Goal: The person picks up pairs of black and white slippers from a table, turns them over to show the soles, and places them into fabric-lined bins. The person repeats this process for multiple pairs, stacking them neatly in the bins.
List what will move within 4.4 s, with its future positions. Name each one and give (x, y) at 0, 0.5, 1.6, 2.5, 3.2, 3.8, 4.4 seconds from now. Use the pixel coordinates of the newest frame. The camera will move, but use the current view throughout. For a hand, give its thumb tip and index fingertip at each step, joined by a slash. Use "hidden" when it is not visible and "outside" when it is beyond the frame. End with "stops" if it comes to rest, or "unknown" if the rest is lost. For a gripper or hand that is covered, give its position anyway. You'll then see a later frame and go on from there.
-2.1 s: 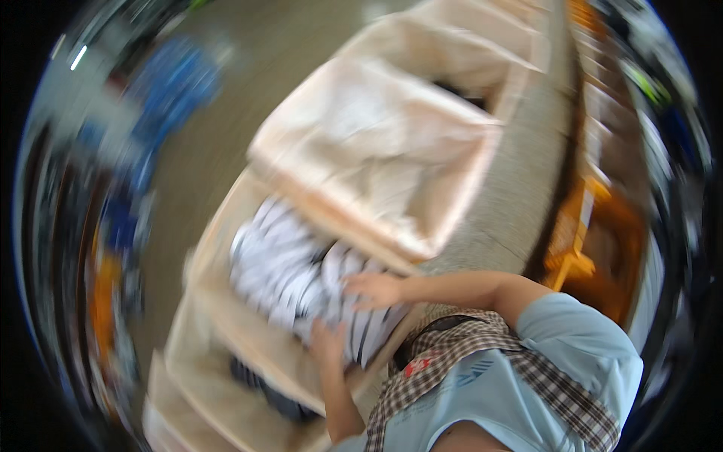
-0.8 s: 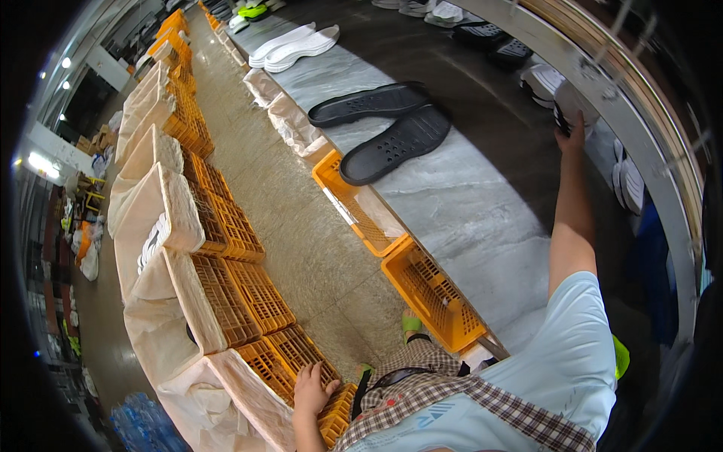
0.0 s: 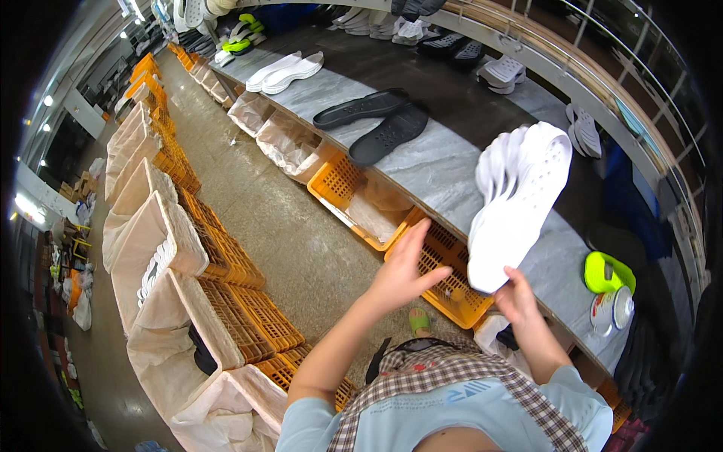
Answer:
stack of white soles with black tread: (517, 201) (484, 261) (321, 390) (295, 403) (252, 431) (240, 407) (277, 426)
left hand: (444, 273)/(422, 225) (471, 277)/(455, 228) (316, 338)/(330, 336) (288, 353)/(299, 334) (258, 369)/(262, 338) (243, 360)/(247, 332) (277, 374)/(281, 343)
right hand: (505, 266)/(497, 256) (504, 276)/(473, 267) (383, 333)/(375, 348) (361, 363)/(369, 315) (356, 391)/(351, 311) (350, 361)/(327, 298) (346, 338)/(322, 313)

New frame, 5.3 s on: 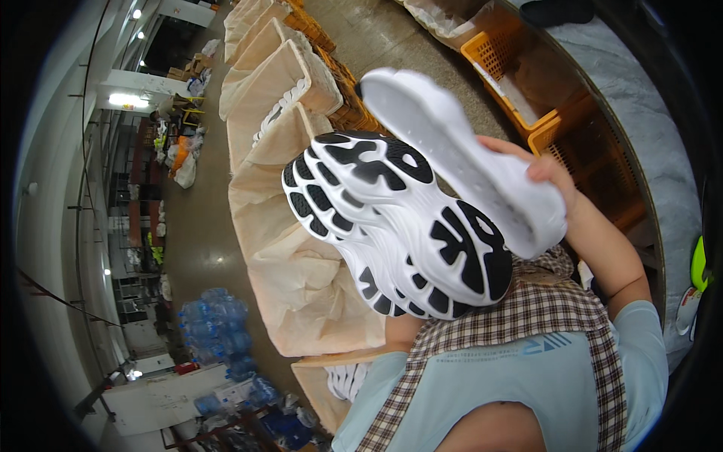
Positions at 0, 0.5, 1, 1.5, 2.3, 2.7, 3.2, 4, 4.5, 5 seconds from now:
stack of white soles with black tread: (418, 203) (425, 206) (432, 193) (438, 195) (439, 199) (433, 207) (422, 222) (441, 259) (379, 377) (372, 418)
left hand: (392, 200)/(417, 167) (388, 198)/(417, 165) (374, 212)/(404, 175) (382, 200)/(413, 164) (371, 190)/(398, 166) (370, 208)/(395, 194) (380, 237)/(378, 210) (416, 292)/(408, 280) (376, 411)/(361, 408) (359, 442)/(342, 445)
right hand: (532, 179)/(472, 145) (533, 176)/(473, 160) (552, 164)/(504, 157) (534, 178)/(484, 166) (525, 182)/(480, 163) (522, 182)/(470, 170) (509, 189)/(457, 182) (453, 268)/(435, 256) (341, 404)/(352, 381) (381, 417)/(370, 401)

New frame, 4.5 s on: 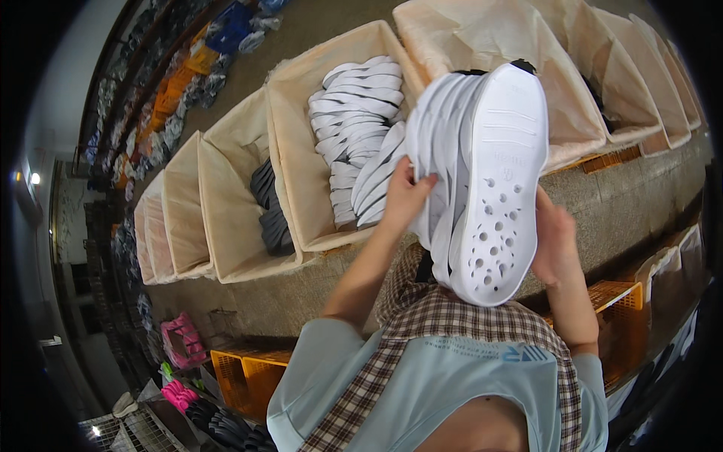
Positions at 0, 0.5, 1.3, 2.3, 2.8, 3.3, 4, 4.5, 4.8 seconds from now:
stack of white soles with black tread: (480, 183) (342, 136) (366, 164) (357, 169) (356, 156) (415, 159) hidden hidden hidden
pair of white soles with black tread: hidden hidden hidden hidden hidden outside outside outside (639, 388)
left hand: (434, 176)/(425, 152) (315, 129)/(300, 108) (364, 139)/(351, 130) (355, 165)/(333, 147) (333, 158)/(325, 151) (451, 98)/(445, 85) (569, 272)/(585, 266) (586, 287)/(603, 288) (622, 309)/(634, 307)
right hand: (541, 193)/(515, 176) (360, 153)/(375, 136) (386, 131)/(403, 119) (360, 144)/(354, 125) (388, 170)/(392, 152) (583, 331)/(585, 329) outside outside (567, 401)/(572, 400)

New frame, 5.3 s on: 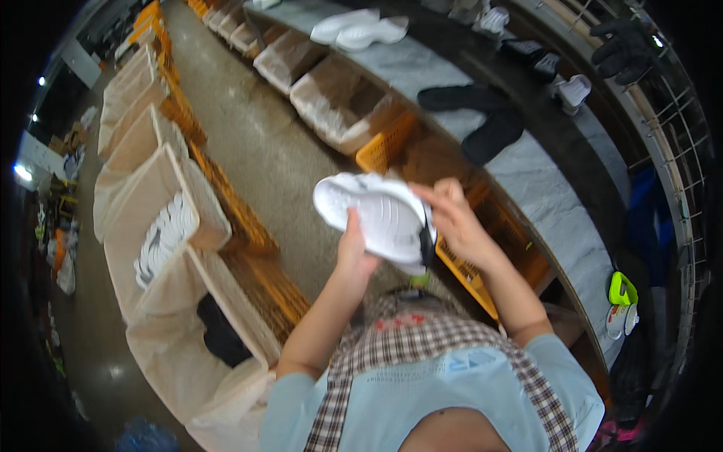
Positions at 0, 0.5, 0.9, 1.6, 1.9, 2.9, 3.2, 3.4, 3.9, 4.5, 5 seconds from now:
pair of white soles with black tread: (376, 217) (390, 232) (383, 211) (370, 182) (371, 181) (361, 194) (348, 189) (348, 191) (371, 209) (598, 222) (599, 242)
left hand: (351, 207)/(374, 200) (379, 214)/(405, 209) (355, 197)/(383, 186) (359, 188)/(359, 159) (372, 196)/(354, 159) (339, 192)/(350, 175) (289, 215)/(310, 186) (286, 215)/(308, 187) (359, 189)/(380, 181) (473, 172)/(468, 137) (439, 123)/(442, 113)
right hand: (426, 222)/(414, 194) (403, 194)/(390, 187) (430, 180)/(412, 171) (404, 232)/(401, 180) (400, 247)/(400, 182) (414, 223)/(393, 187) (481, 159)/(422, 151) (479, 166)/(422, 158) (400, 239)/(394, 196) (600, 239)/(581, 230) (609, 250)/(606, 252)

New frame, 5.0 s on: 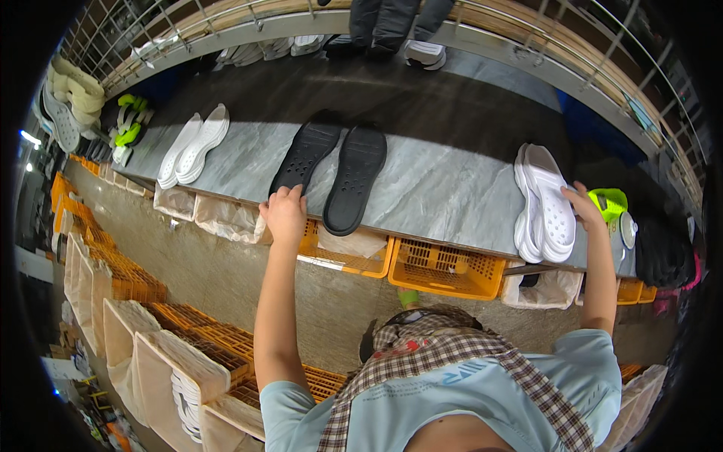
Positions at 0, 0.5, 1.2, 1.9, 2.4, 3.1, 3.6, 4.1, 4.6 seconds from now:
pair of white soles with black tread: (425, 54) (425, 54) (425, 61) (275, 370) (296, 375) (279, 379) (251, 376) (247, 370) (250, 351)
left hand: (302, 200)/(298, 187) (310, 229)/(295, 215) (318, 302)/(297, 288) (274, 341)/(282, 322) (316, 347)/(320, 335) (278, 358)/(287, 332) (248, 372)/(258, 339) (256, 370)/(261, 331) (284, 365)/(268, 337)
right hand: (564, 186)/(563, 183) (447, 69)/(449, 70) (474, 79)/(465, 80) (294, 351)/(275, 317) (260, 344)/(269, 348) (291, 370)/(258, 341) (314, 387)/(270, 339) (305, 382)/(275, 329) (313, 385)/(271, 324)

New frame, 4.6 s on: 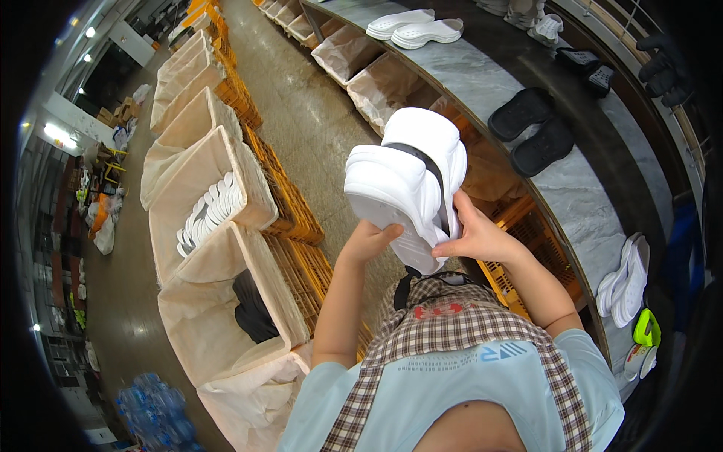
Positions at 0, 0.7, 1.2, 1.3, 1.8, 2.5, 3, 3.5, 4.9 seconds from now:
pair of white soles with black tread: (407, 184) (400, 193) (404, 192) (391, 192) (407, 189) (402, 199) (546, 199) (609, 247) hidden
left hand: (401, 226)/(399, 197) (387, 189)/(396, 170) (390, 197)/(391, 174) (383, 193)/(399, 177) (354, 203)/(374, 189) (396, 187)/(420, 178) (507, 216)/(500, 171) (478, 226)/(479, 206) (409, 198)/(404, 194)
right hand: (433, 255)/(435, 182) (447, 213)/(427, 195) (439, 241)/(436, 199) (431, 246)/(434, 196) (517, 178)/(478, 169) (442, 235)/(441, 193) (556, 217)/(555, 193) (622, 249)/(615, 245) (604, 114)/(606, 113)

